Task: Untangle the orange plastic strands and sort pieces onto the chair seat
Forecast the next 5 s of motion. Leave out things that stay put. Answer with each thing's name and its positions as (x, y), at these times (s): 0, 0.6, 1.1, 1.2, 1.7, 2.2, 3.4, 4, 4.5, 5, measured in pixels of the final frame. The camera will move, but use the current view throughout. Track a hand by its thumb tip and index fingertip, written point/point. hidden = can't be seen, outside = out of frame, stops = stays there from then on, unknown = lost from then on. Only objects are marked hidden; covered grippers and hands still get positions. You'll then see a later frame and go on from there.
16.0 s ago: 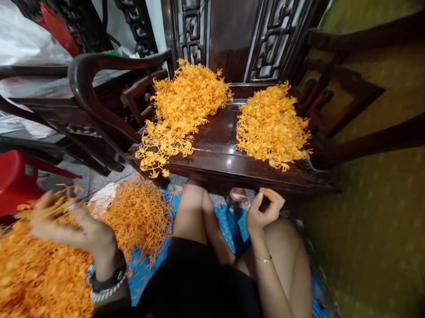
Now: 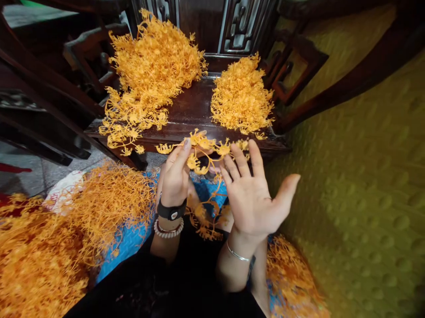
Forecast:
orange plastic flower strand: (209, 152) (215, 167) (190, 169) (190, 181) (219, 200) (221, 194) (221, 196) (222, 197) (217, 200) (220, 185)
left hand: (190, 139)/(202, 142) (201, 144)/(207, 143) (174, 146)/(192, 162) (187, 160)/(201, 175) (231, 197)/(234, 207) (218, 162)/(215, 173) (228, 174)/(215, 194) (237, 172)/(220, 199) (216, 159)/(213, 192) (218, 157)/(218, 183)
right hand: (300, 169)/(252, 142) (293, 170)/(249, 140) (319, 183)/(270, 139) (325, 186)/(273, 139) (334, 188)/(275, 149) (277, 174)/(262, 180) (225, 187)/(236, 205) (259, 189)/(258, 206) (283, 201)/(273, 213) (240, 176)/(232, 180)

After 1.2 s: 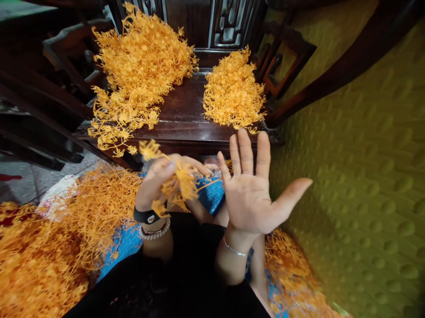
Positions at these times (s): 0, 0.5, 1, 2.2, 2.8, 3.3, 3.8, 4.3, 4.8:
orange plastic flower strand: (181, 178) (212, 196) (215, 190) (214, 192) (214, 193) (209, 195) (212, 181) (207, 186) (207, 202)
left hand: (177, 157)/(193, 171) (223, 192)/(228, 201) (210, 158)/(208, 169) (219, 169)/(209, 190) (227, 166)/(213, 195) (206, 155)/(206, 188) (208, 152)/(211, 179) (214, 164)/(210, 179) (209, 159)/(209, 181)
right hand: (313, 175)/(262, 132) (322, 177)/(265, 141) (269, 167)/(255, 173) (218, 182)/(230, 200) (250, 182)/(250, 200) (273, 193)/(265, 205) (232, 171)/(225, 175) (220, 174)/(221, 159) (261, 173)/(288, 144)

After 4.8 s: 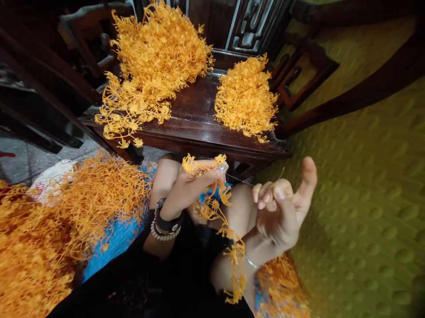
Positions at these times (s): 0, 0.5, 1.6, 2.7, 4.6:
orange plastic flower strand: (216, 208) (214, 185) (205, 180) (199, 175) (256, 181)
thin pale thread: (242, 180) (261, 188) hidden hidden hidden
left hand: (223, 165)/(219, 186) (195, 145)/(206, 164) (190, 138)/(200, 158) (195, 143)/(203, 160) (269, 152)/(269, 173)
right hand: (276, 185)/(308, 160) (332, 215)/(420, 217) outside/(341, 228) (287, 186)/(297, 183) (278, 203)/(285, 184)

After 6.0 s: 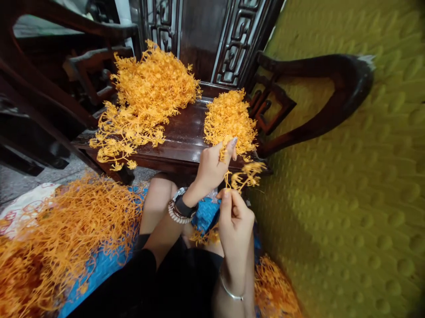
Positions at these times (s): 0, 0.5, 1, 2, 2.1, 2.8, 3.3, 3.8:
orange plastic flower strand: (238, 179) (260, 166) (306, 198) (252, 218) (243, 219) (255, 247) (251, 255) (224, 222)
small bunch of orange plastic florets: (225, 153) (270, 126) (240, 96) hidden hidden hidden hidden hidden
left hand: (237, 141)/(233, 160) (290, 107)/(274, 132) (243, 96)/(238, 117) (224, 198)/(229, 176) (207, 186)/(215, 179) (213, 193)/(215, 197) (218, 203)/(195, 223) (206, 192)/(196, 220)
right hand: (228, 192)/(220, 203) (260, 182)/(239, 192) (313, 213)/(282, 218) (239, 210)/(242, 205) (231, 213)/(234, 206) (214, 202)/(206, 210) (217, 225)/(211, 253) (220, 225)/(208, 244)

